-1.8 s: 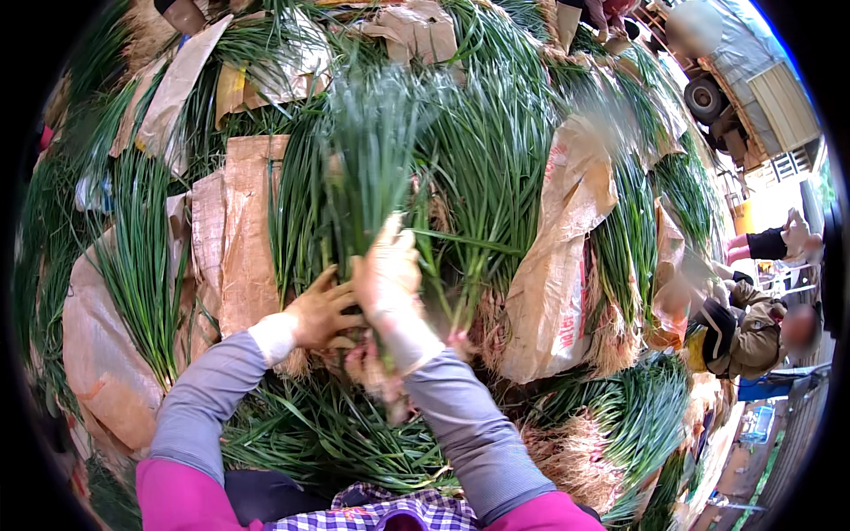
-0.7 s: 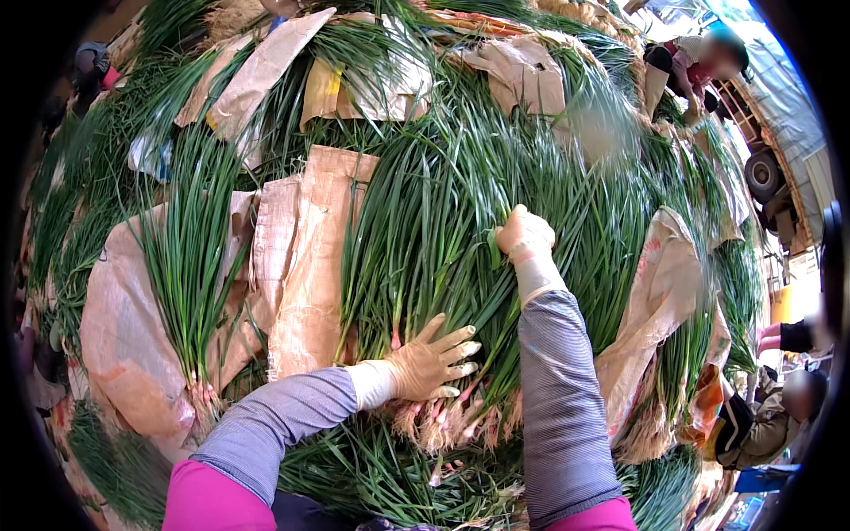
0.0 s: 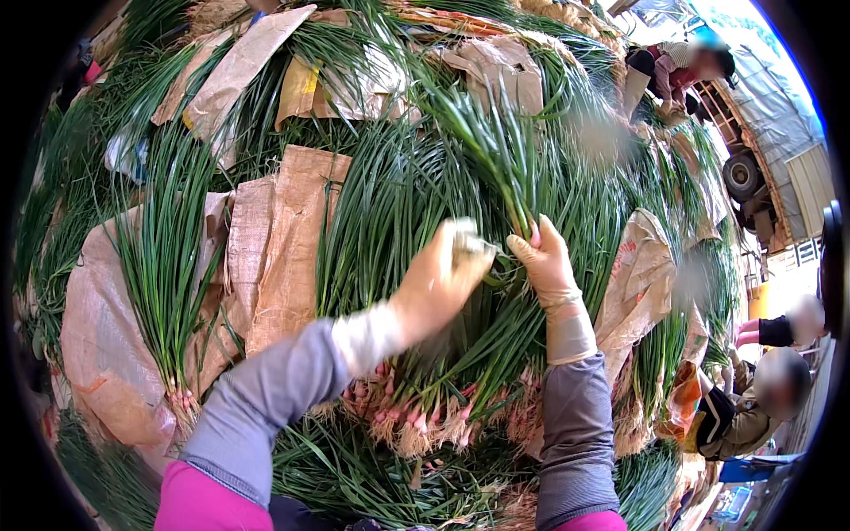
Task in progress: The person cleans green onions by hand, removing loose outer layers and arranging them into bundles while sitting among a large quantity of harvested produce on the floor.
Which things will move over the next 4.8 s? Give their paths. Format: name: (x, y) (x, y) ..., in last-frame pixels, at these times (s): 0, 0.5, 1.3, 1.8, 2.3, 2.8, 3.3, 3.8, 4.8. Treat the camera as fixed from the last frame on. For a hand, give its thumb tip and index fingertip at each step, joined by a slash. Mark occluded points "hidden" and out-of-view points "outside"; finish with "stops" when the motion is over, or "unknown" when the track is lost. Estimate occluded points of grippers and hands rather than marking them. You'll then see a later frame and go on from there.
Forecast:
small bunch of green onions: (511, 186) (394, 113) hidden hidden hidden hidden hidden hidden hidden
bundle of cleaned green onions: hidden hidden hidden hidden (451, 385) (432, 442) (382, 404) (362, 404) (369, 439)
left hand: (481, 258)/(469, 232) (423, 109)/(406, 93) (374, 480)/(395, 455) (322, 508)/(343, 492) (430, 462)/(428, 454) (390, 500)/(401, 511) (385, 475)/(398, 479) (381, 467)/(392, 474) (375, 515)/(393, 488)
right hand: (508, 236)/(517, 219) (560, 278)/(566, 255) (411, 481)/(430, 451) (422, 481)/(427, 475) (456, 421)/(456, 411) (424, 458)/(427, 460) (502, 391)/(505, 395) (476, 383)/(479, 375) (441, 381)/(461, 363)

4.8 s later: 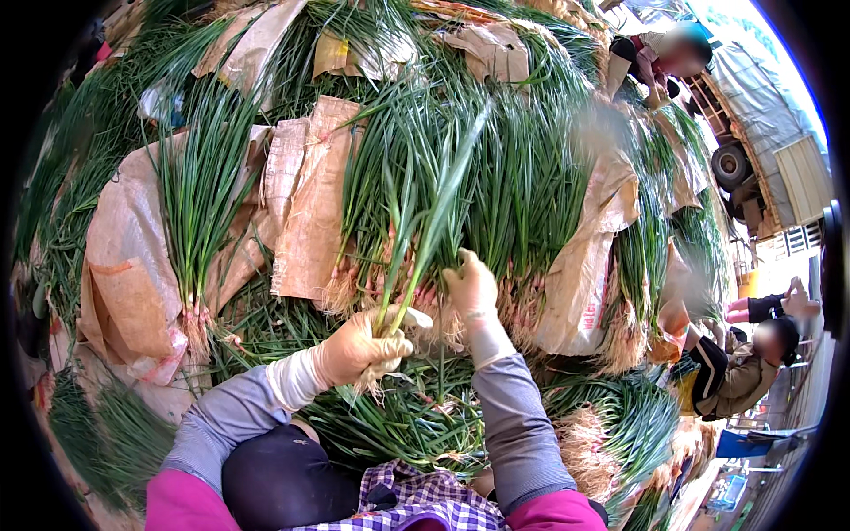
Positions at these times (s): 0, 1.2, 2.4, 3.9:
bundle of cleaned green onions: (405, 259) (375, 251) (372, 286) (319, 283)
left hand: (406, 345)/(421, 325) (392, 341)/(390, 335) (396, 354)/(397, 349) (346, 327)/(344, 320)
right hand: (452, 266)/(468, 253) (454, 284)/(453, 287) (414, 308)/(415, 318) (427, 278)/(456, 268)

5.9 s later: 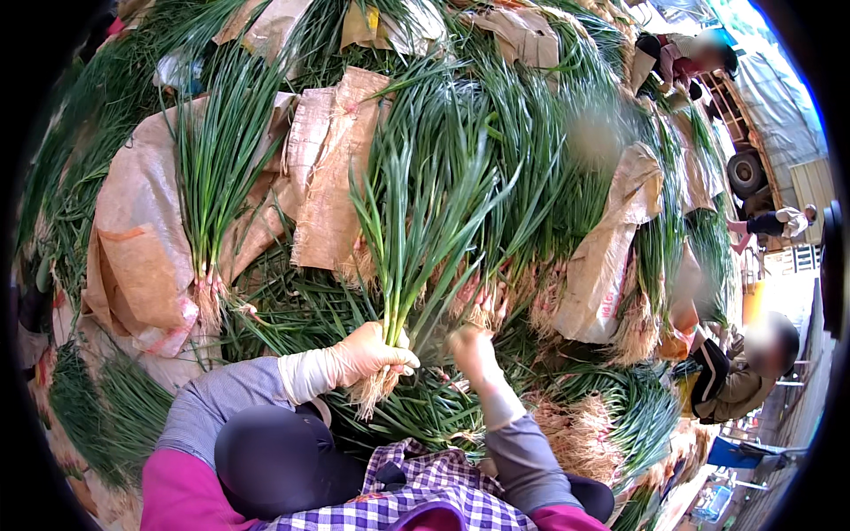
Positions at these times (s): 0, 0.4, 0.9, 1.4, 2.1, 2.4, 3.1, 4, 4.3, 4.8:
bundle of cleaned green onions: (405, 272) (401, 272) (422, 272) (206, 162) (389, 246) (383, 252) (377, 263) (339, 256) (296, 251) (245, 226)
single green onion: hidden hidden (534, 232) (679, 212) hidden hidden hidden hidden hidden hidden
left hand: (412, 358)/(402, 354) (401, 346)/(398, 345) (398, 346)/(432, 326) (204, 410)/(218, 405) (412, 338)/(413, 332) (405, 341)/(399, 338) (385, 332)/(374, 329) (358, 328)/(360, 327) (314, 308)/(319, 304) (268, 288)/(279, 275)
right hand: (446, 330)/(445, 341) (424, 315)/(427, 318) (498, 255)/(497, 263) (707, 266)/(712, 258) (479, 295)/(459, 292) (417, 308)/(409, 295) (437, 281)/(438, 289) (368, 281)/(378, 284) (390, 265)/(390, 270) (365, 313)/(364, 313)

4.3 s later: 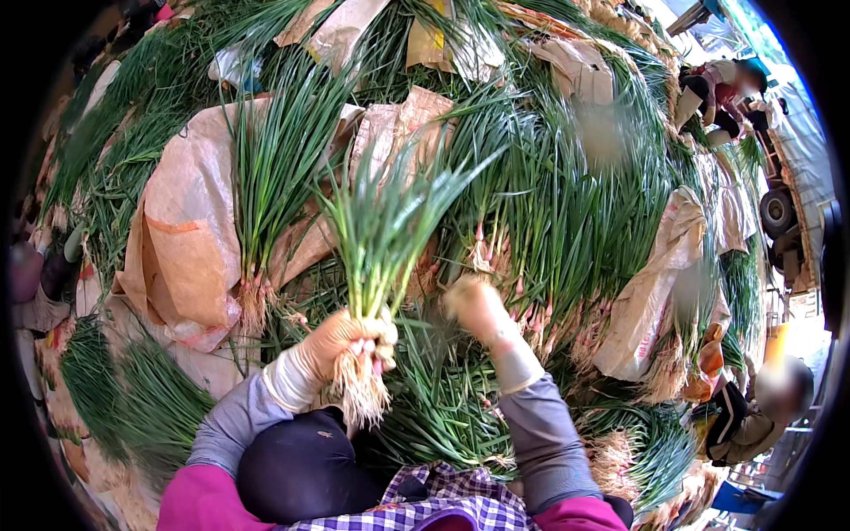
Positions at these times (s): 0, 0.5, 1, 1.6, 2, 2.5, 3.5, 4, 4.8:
bundle of cleaned green onions: (372, 272) (330, 243) (373, 239) (352, 246) (355, 244) (375, 258) (332, 238) (324, 237) (434, 273)
single green onion: hidden hidden hidden hidden hidden hidden (453, 206) (567, 194) (517, 267)
left hand: (385, 330)/(390, 326) (349, 308)/(361, 296) (394, 300)/(408, 296) (379, 312)/(387, 289) (379, 309)/(391, 303) (397, 325)/(401, 324) (361, 300)/(365, 290) (353, 320)/(359, 309) (440, 356)/(445, 351)
right hand: (455, 293)/(453, 298) (425, 337)/(423, 337) (491, 212)/(500, 207) (444, 260)/(455, 258) (502, 222)/(501, 223) (400, 292)/(402, 300) (432, 244)/(435, 248) (562, 234)/(558, 231) (465, 327)/(451, 320)

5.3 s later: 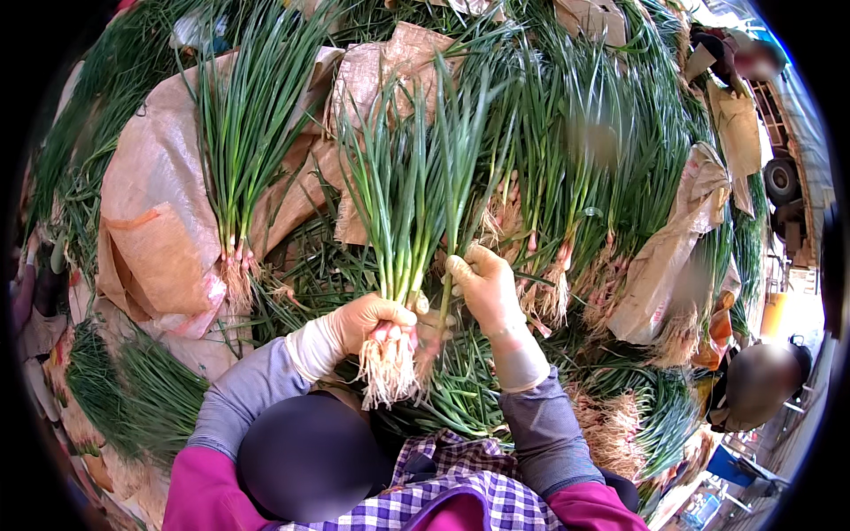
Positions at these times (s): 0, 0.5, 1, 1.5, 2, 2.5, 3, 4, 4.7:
bundle of cleaned green onions: (401, 246) (386, 235) (393, 210) (382, 205) (404, 220) (394, 228) (388, 228) (404, 220) (411, 238)
single green onion: (454, 219) (454, 224) (268, 145) hidden hidden hidden hidden hidden hidden
left hand: (410, 322)/(423, 313) (409, 328)/(418, 317) (399, 320)/(404, 316) (403, 310)/(412, 289) (426, 326)/(437, 306) (415, 326)/(430, 315) (403, 314)/(414, 306) (423, 322)/(437, 312) (432, 333)/(439, 330)
right hand: (448, 259)/(454, 266) (448, 273)/(454, 278) (280, 183)/(295, 160) (568, 222)/(583, 229) (552, 259)/(549, 262) (446, 285)/(444, 300) (412, 251)/(417, 255) (574, 240)/(564, 240) (469, 287)/(471, 273)

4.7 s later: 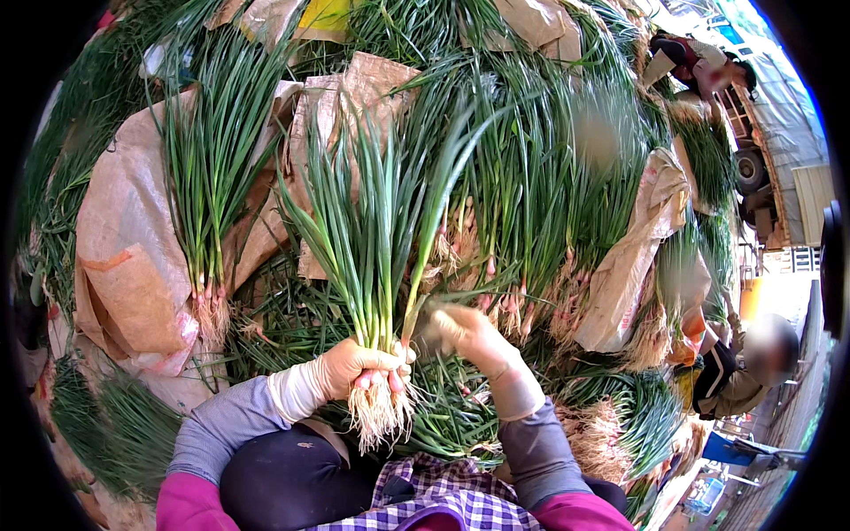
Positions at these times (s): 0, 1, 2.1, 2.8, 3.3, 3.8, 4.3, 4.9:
bundle of cleaned green onions: (372, 272) (328, 260) (343, 270) (310, 268) (322, 256) (315, 246) (329, 251) (343, 257)
single green onion: hidden hidden hidden hidden (520, 158) (501, 195) hidden hidden
loose clump of green onions: hidden hidden hidden hidden hidden (453, 183) (498, 206) (467, 197)
left hand: (398, 363)/(405, 360) (359, 334)/(368, 316) (366, 351)/(378, 353) (330, 351)/(338, 341) (351, 318)/(373, 320) (330, 338)/(360, 302) (343, 336)/(363, 308) (361, 335)/(378, 312)
right hand: (432, 316)/(435, 302) (497, 256)/(503, 255) (383, 330)/(390, 332) (382, 266)/(391, 265) (509, 181)/(508, 176) (522, 230)/(523, 218) (485, 237)/(517, 210) (579, 261)/(588, 250)

